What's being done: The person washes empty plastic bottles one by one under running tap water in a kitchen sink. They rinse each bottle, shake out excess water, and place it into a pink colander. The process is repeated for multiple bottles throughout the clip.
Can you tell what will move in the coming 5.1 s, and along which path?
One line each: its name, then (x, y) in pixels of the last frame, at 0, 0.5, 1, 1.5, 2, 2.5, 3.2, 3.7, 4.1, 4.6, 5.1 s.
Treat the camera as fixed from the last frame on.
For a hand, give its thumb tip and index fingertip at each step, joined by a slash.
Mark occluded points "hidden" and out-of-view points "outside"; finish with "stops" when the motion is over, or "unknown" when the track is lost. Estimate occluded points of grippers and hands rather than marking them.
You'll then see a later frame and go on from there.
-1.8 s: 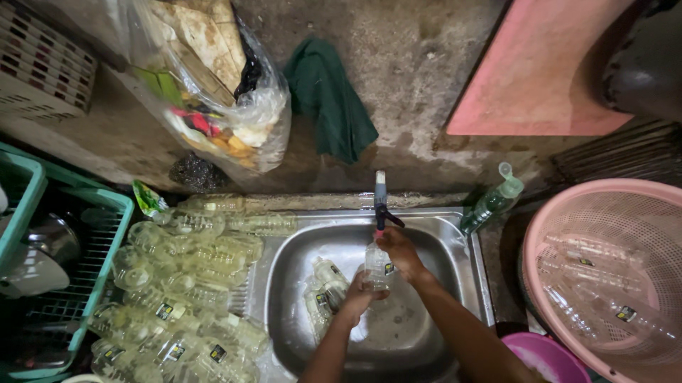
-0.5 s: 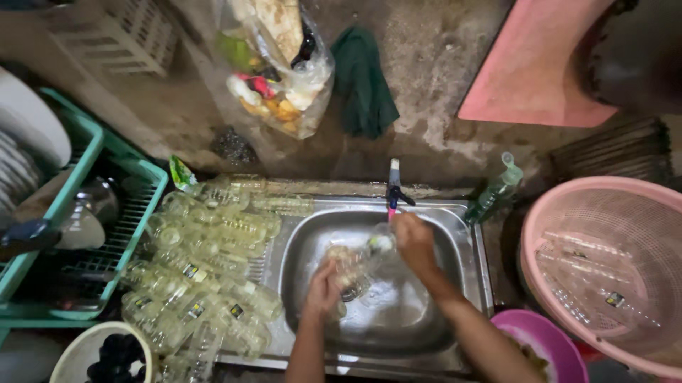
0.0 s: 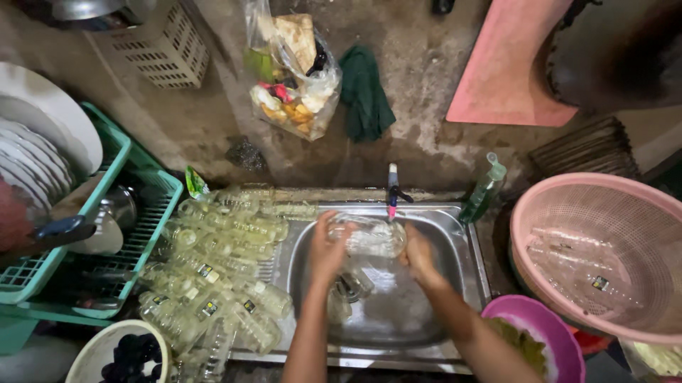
clear plastic bottle: (368, 237) (369, 253) (371, 283) (375, 273) (378, 261) (387, 250) (390, 258) (381, 260) (411, 257) (603, 281) (594, 277)
left hand: (353, 227)/(334, 212) (347, 263)/(369, 265) (349, 240)/(359, 247) (350, 243)/(355, 243) (359, 239)/(377, 252) (390, 250)/(376, 241) (387, 251)/(401, 267) (369, 250)/(381, 254) (390, 258)/(393, 254) (521, 286)/(523, 273) (527, 287)/(527, 276)
right hand: (407, 224)/(398, 237) (357, 245)/(373, 209) (351, 245)/(336, 265) (365, 243)/(347, 265) (394, 229)/(377, 243) (392, 240)/(406, 236) (402, 239)/(396, 250) (381, 279)/(385, 239) (409, 267)/(431, 236) (586, 278)/(627, 285) (571, 276)/(598, 271)

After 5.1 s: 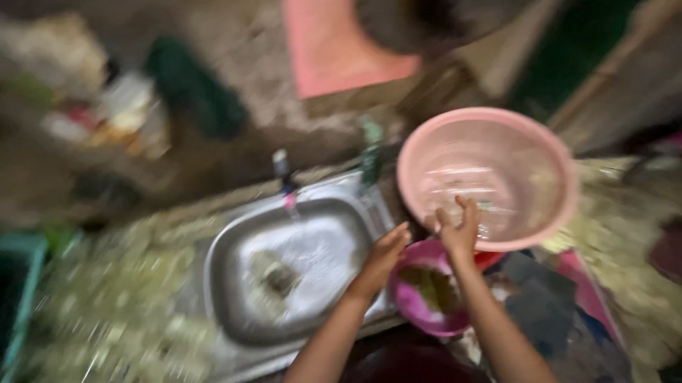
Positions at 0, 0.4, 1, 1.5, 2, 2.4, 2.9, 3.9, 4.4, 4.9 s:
clear plastic bottle: (275, 272) (275, 272) (270, 287) (286, 250) (295, 231) (278, 229) (320, 261) (309, 264) (307, 260) (300, 267)
left hand: (405, 237)/(407, 225) (306, 266)/(304, 259) (257, 352)/(257, 344) (273, 302)/(275, 296) (290, 252)/(293, 248) (286, 235)/(282, 233) (302, 235)/(301, 232) (306, 235)/(293, 222) (279, 241)/(287, 239) (282, 278)/(297, 277)
right hand: (440, 210)/(458, 198) (323, 247)/(327, 237) (273, 307)/(280, 272) (295, 266)/(292, 255) (308, 238)/(311, 220) (287, 236)/(286, 227) (312, 299)/(320, 268) (311, 291)/(316, 256) (306, 287)/(312, 252) (293, 292)/(307, 256)

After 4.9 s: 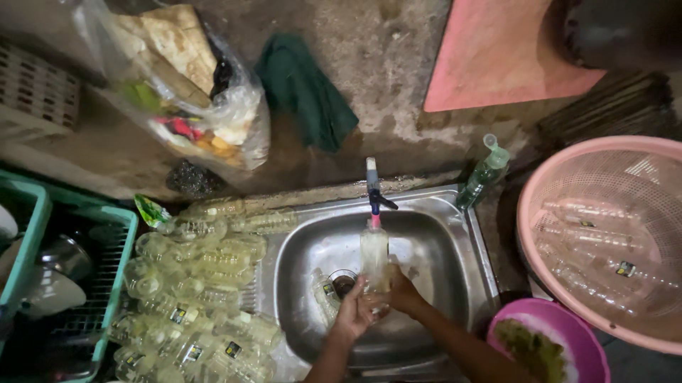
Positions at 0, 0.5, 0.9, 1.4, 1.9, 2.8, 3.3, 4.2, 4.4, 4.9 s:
clear plastic bottle: (375, 266) (355, 272) (348, 263) (365, 304) (366, 289) (425, 306) (413, 307) (389, 277) (377, 339) (350, 271)
green scrubbing cloth: (531, 349) (531, 349) (531, 349) (531, 349) (531, 349) (515, 348) (414, 283) (387, 239) (386, 257) (353, 296)
left hand: (359, 278)/(372, 278) (327, 273)/(331, 267) (309, 269)/(308, 255) (362, 310)/(366, 286) (347, 273)/(373, 278) (415, 292)/(414, 282) (400, 291)/(397, 280) (409, 323)/(370, 274) (377, 342)/(402, 314) (340, 272)/(351, 255)
right hand: (368, 298)/(387, 260) (393, 249)/(386, 239) (388, 240)/(382, 238) (375, 245)/(371, 242) (383, 257)/(373, 255) (498, 330)/(502, 321) (417, 279)/(421, 258) (384, 245)/(384, 222) (379, 256)/(376, 231) (344, 302)/(343, 279)

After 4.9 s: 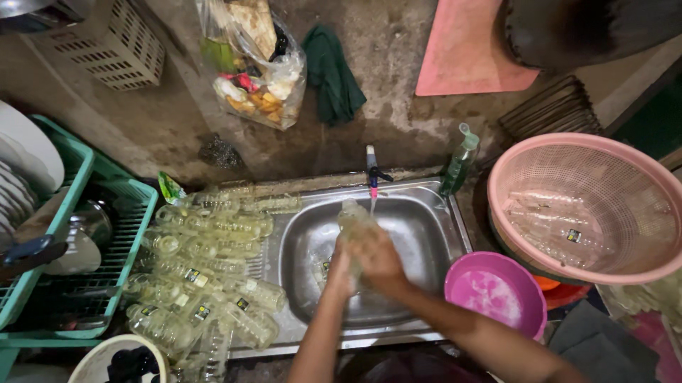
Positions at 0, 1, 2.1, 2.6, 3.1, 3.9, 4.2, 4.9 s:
clear plastic bottle: (356, 236) (367, 245) (363, 237) (341, 236) (364, 238) (404, 245) (402, 238) (345, 235)
green scrubbing cloth: (361, 236) (408, 243) (507, 301) stops
left hand: (348, 234)/(356, 226) (354, 230)/(369, 238) (357, 226)/(358, 235) (341, 224)/(352, 236) (351, 225)/(366, 232) (377, 214)/(377, 217) (370, 210)/(378, 214) (308, 219)/(317, 221)
right hand: (353, 247)/(352, 231) (415, 239)/(418, 244) (401, 242)/(407, 231) (362, 214)/(364, 215) (364, 223)/(372, 211) (435, 240)/(432, 246) (412, 256)/(422, 243) (366, 224)/(361, 232)

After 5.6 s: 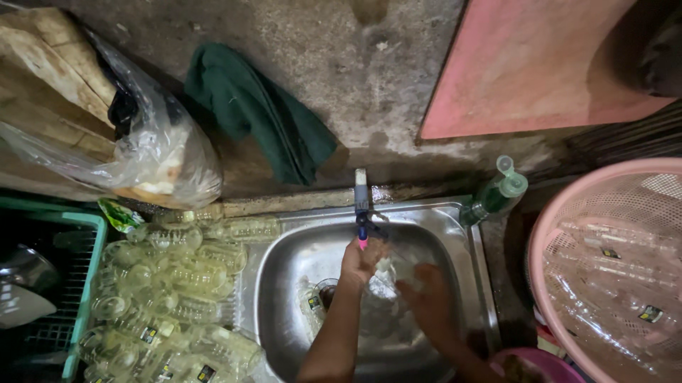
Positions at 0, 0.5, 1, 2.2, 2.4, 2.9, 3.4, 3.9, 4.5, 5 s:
clear plastic bottle: (383, 277) (379, 278) (372, 274) (355, 271) (347, 271) (346, 269) (340, 265) (380, 283) stops
left hand: (362, 233)/(372, 236) (384, 253)/(381, 250) (384, 249)/(375, 246) (335, 268)/(352, 266) (327, 274)/(343, 270) (322, 262)/(341, 264) (315, 250)/(337, 253) (373, 247)/(378, 247) (372, 254)/(372, 245) (375, 290)/(367, 273)
right hand: (402, 293)/(418, 272) (374, 304)/(384, 274) (362, 293)/(373, 257) (357, 277)/(369, 246) (352, 252)/(360, 235) (365, 239)/(368, 229) (359, 247)/(378, 231) (379, 307)/(392, 283) (372, 310)/(382, 278) (370, 307)/(382, 274)

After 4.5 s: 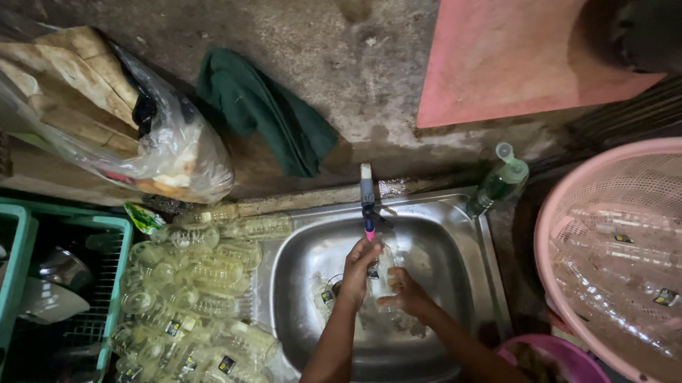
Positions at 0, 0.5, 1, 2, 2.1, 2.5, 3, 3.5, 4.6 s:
clear plastic bottle: (383, 277) (382, 277) (378, 276) (376, 278) (376, 278) (369, 299) (341, 262) (340, 279) (330, 279)
left hand: (378, 248)/(378, 240) (383, 284)/(375, 268) (390, 287)/(380, 269) (387, 288)/(377, 267) (387, 290)/(377, 270) (373, 317)/(367, 292) (321, 289)/(287, 252) (310, 276)/(329, 269) (330, 315)/(303, 281)
right hand: (381, 304)/(390, 274) (379, 300)/(391, 269) (396, 287)/(393, 260) (376, 240)/(372, 233) (376, 239)/(372, 233) (376, 255)/(383, 255) (386, 236)/(381, 241) (342, 248)/(352, 249) (357, 257)/(353, 258)

